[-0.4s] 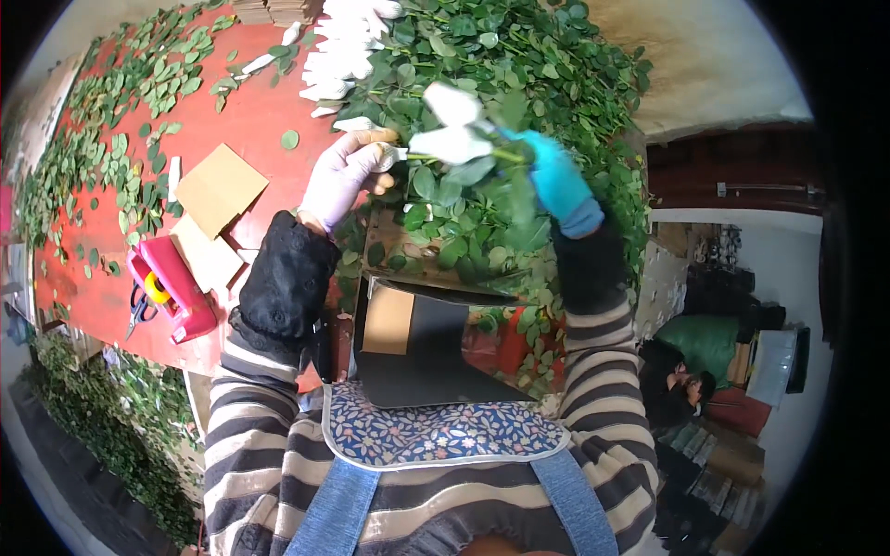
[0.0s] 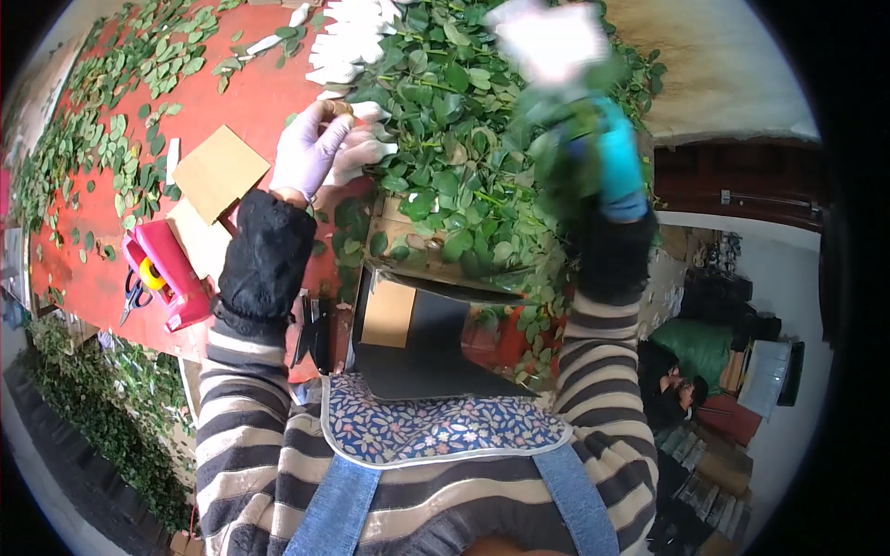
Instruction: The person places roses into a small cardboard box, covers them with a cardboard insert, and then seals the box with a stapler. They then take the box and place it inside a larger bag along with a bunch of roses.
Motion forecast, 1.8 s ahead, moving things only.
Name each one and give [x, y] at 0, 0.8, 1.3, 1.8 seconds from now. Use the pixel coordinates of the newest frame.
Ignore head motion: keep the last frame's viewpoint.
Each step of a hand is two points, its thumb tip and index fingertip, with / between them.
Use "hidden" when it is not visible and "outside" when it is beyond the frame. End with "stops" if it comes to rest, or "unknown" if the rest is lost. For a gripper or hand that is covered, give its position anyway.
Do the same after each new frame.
bunch of white-capped roses: [559, 83] [548, 92] [690, 126] [492, 156]
single white-capped rose: hidden hidden [374, 135] [442, 132]
left hand: [371, 129]/[366, 116] [393, 164]/[410, 113] [363, 142]/[374, 127] [439, 132]/[450, 126]
right hand: [567, 121]/[550, 106] [558, 134]/[550, 107] [659, 137]/[658, 112] [526, 165]/[509, 138]

